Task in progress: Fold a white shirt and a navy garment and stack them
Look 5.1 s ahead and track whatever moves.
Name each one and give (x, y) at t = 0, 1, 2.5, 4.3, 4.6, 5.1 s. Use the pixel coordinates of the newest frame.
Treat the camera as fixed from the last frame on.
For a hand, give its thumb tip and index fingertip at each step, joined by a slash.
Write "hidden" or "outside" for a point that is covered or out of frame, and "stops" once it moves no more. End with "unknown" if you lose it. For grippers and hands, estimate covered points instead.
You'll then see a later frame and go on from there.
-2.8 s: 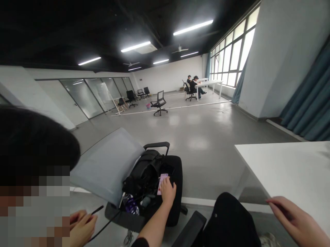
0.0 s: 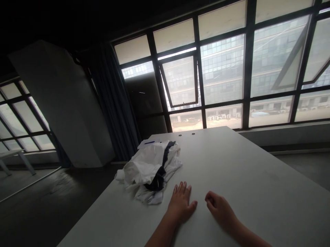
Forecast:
white shirt: (146, 163) (146, 163) (184, 182) (229, 208) (230, 206) (218, 203)
right hand: (208, 202)/(207, 204) (211, 193)/(210, 196) unknown

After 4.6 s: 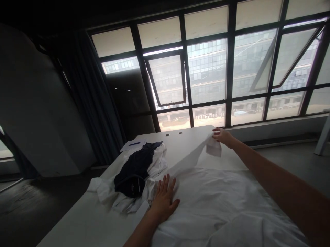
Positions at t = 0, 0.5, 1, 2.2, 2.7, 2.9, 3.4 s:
white shirt: (211, 204) (201, 203) (190, 182) (184, 180) (183, 178) (181, 177) (184, 181)
left hand: (176, 200)/(175, 180) (175, 193)/(170, 179) (169, 177)/(164, 168) (177, 192)/(171, 178) (178, 193)/(178, 186) (193, 222)/(194, 208) (181, 220)/(190, 217)
right hand: (210, 141)/(210, 138) (205, 203)/(207, 186) (197, 175)/(198, 165) (219, 214)/(221, 217) (217, 187)/(215, 182) (220, 178)/(218, 177) (221, 176)/(219, 174)

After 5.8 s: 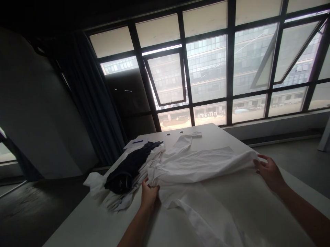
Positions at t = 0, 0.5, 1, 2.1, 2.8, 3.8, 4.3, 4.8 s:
white shirt: (199, 172) (206, 185) (204, 184) (203, 178) (205, 186) (204, 185) (201, 171) (200, 169)
left hand: (158, 184)/(149, 178) (149, 181)/(142, 176) (180, 198)/(179, 190) (183, 202)/(186, 187) (190, 185)/(186, 172) (180, 195)/(172, 179) (182, 177)/(174, 168) (180, 187)/(178, 175)

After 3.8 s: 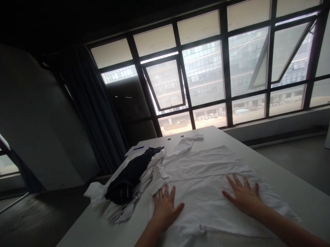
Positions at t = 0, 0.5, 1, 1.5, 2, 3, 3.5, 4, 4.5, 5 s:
white shirt: (206, 192) (203, 176) (202, 174) (204, 173) (204, 174) (204, 177) (209, 185) stops
left hand: (182, 204)/(174, 187) (184, 184)/(176, 174) (182, 195)/(180, 182) unknown
right hand: (224, 190)/(227, 177) (217, 172)/(220, 163) (216, 172)/(216, 169) (209, 187)/(209, 174) (229, 180)/(228, 175) (194, 202)/(194, 183) (189, 191)/(186, 181) (225, 182)/(228, 171) (199, 186)/(196, 174) (211, 186)/(210, 174)

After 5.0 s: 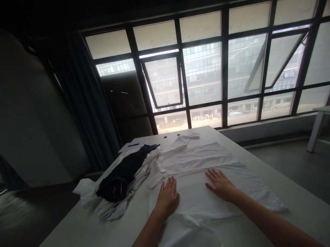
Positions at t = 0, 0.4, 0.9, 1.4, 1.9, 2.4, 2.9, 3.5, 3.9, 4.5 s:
white shirt: (204, 184) (205, 184) (204, 180) (205, 182) (202, 181) (205, 188) (210, 202) (209, 199) (204, 200) (205, 198)
left hand: (176, 193)/(176, 180) (177, 193)/(176, 180) (176, 191)/(177, 181) (178, 194)/(175, 181) (177, 194)/(175, 181) (179, 199)/(175, 184) (179, 238)/(177, 215) (188, 179)/(185, 171) (174, 178)/(166, 171) (174, 179)/(166, 172)
right hand: (207, 184)/(206, 172) (239, 172)/(240, 164) (178, 195)/(177, 182) (231, 185)/(232, 173) (210, 178)/(206, 166) (202, 180)/(204, 168) (211, 207)/(211, 189) (191, 181)/(188, 173) (217, 172)/(220, 164) (186, 176)/(183, 168)

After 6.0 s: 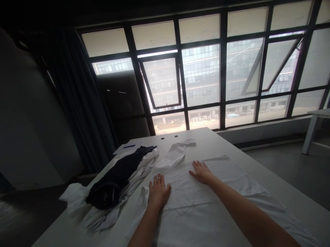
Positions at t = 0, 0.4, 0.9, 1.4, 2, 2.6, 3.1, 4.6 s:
white shirt: (202, 204) (202, 206) (204, 207) (204, 207) (203, 207) (201, 192) (200, 192) (204, 194)
left hand: (168, 185)/(162, 176) (168, 185)/(163, 176) (169, 185)/(162, 176) (168, 185)/(161, 176) (180, 224)/(174, 200) (180, 201)/(182, 190) (154, 198)/(154, 197) (157, 195)/(160, 196)
right hand: (189, 171)/(193, 163) (223, 163)/(230, 156) (177, 187)/(181, 175) (228, 178)/(230, 169) (227, 209)/(224, 192) unknown

